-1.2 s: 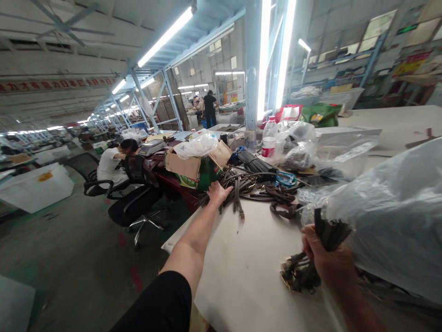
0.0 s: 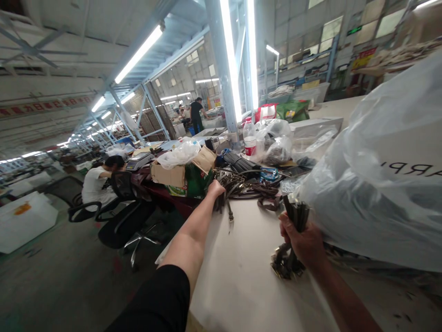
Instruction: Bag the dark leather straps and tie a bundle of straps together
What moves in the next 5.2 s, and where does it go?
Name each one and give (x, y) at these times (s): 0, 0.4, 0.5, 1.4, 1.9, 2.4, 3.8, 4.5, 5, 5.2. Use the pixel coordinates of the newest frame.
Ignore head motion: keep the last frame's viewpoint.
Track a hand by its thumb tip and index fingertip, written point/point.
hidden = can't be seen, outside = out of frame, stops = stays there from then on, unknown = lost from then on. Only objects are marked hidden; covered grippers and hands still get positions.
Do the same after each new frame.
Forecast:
bundle of dark leather straps with buckles: (292, 240) (291, 243) (294, 241) (287, 249) (281, 249) (284, 239) (273, 255) (293, 225) (272, 250) (278, 253)
left hand: (225, 193)/(219, 186) (218, 185)/(220, 177) (217, 187)/(223, 175) (283, 229)/(277, 230) (278, 223)/(284, 221) (276, 230)/(274, 202) (287, 248)/(278, 221) (289, 275)/(275, 218) (275, 258)/(275, 251) (284, 277)/(281, 254)
right hand: (280, 214)/(283, 223) (276, 215)/(277, 217) (279, 215)/(278, 216) (286, 220)/(281, 221) (263, 235)/(276, 209) (271, 232)/(274, 219) (252, 257)/(255, 241) (263, 233)/(267, 224) (256, 254)/(262, 237) (264, 251)/(265, 245)

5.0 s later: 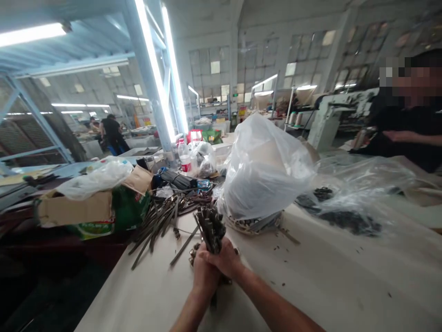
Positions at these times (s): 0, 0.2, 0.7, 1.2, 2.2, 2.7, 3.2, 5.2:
bundle of dark leather straps with buckles: (213, 244) (217, 244) (379, 239) (387, 71) (295, 144) (300, 156) (269, 157) (237, 173)
large translucent plastic bag of straps: (261, 175) (261, 175) (261, 175) (269, 185) (251, 197) (252, 197) (249, 183) (249, 197)
left hand: (216, 251)/(215, 246) (223, 262)/(219, 245) (263, 206)/(263, 166) (256, 207)/(257, 213) (231, 165)/(225, 167) (237, 164)/(221, 154) (236, 123)/(242, 136) (246, 167)/(242, 161)
right hand: (201, 253)/(204, 237) (207, 247)/(207, 242) (316, 238)/(319, 238) (353, 77)/(356, 76) (281, 138)/(284, 138) (281, 156)/(283, 156) (260, 150)/(266, 150) (264, 183)/(268, 166)

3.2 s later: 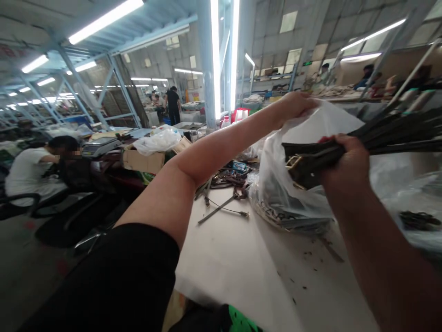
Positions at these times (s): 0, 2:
bundle of dark leather straps with buckles: (345, 148) (286, 161)
large translucent plastic bag of straps: (300, 175) (292, 191)
left hand: (308, 95)/(309, 115) (301, 156)/(298, 148)
right hand: (333, 137)/(346, 137) (321, 180)/(335, 161)

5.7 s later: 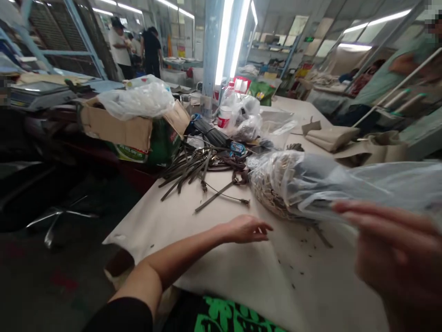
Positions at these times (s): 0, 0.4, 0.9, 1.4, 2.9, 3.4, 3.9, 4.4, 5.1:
bundle of dark leather straps with buckles: (190, 167) (190, 167) (193, 164) (191, 165) (196, 145) (233, 174) (241, 166) (273, 150) (232, 188)
left hand: (268, 237)/(272, 228) (214, 212)/(217, 212) (194, 162)/(180, 152) (203, 160)/(183, 151) (196, 154)/(200, 149) (239, 171)/(232, 176) (263, 168)/(259, 171) (255, 180)/(254, 152) (244, 193)/(242, 174)

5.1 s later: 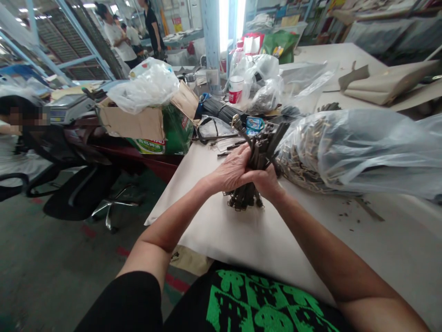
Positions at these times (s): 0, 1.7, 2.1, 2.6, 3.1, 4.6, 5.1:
bundle of dark leather straps with buckles: (253, 168) (273, 188) (280, 193) (293, 208) hidden hidden (391, 145)
large translucent plastic bag of straps: (349, 152) (349, 152) (349, 152) (349, 152) (423, 155) outside (383, 129)
left hand: (267, 172)/(263, 151) (247, 189)/(244, 189) (248, 203)/(246, 203) (237, 181)/(242, 175) (416, 168)/outside outside unknown
right hand: (239, 166)/(244, 164) (270, 176)/(263, 170) (269, 184)/(269, 183) (283, 211)/(286, 213) unknown

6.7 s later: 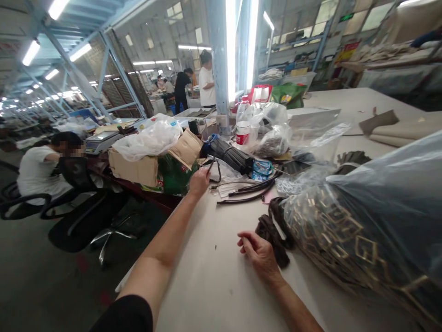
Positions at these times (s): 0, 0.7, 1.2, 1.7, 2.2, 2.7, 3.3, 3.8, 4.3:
thin dark leather strap: (213, 171) (213, 172) (216, 175) (206, 156) (231, 181) (226, 177) stops
left hand: (210, 172)/(210, 173) (250, 180)/(248, 179) (223, 186)/(222, 185) (210, 150)/(204, 140) (236, 184)/(234, 185) (260, 206)/(257, 207) (215, 152)/(211, 151) (266, 199)/(263, 197) (258, 212)/(253, 213)
right hand: (243, 238)/(238, 237) (242, 239)/(239, 237) (243, 238)/(241, 237) (243, 237)/(238, 237) (239, 244)/(234, 244) (236, 246)/(233, 249) (237, 243)/(233, 245) (237, 242)/(234, 246) (263, 224)/(256, 220)

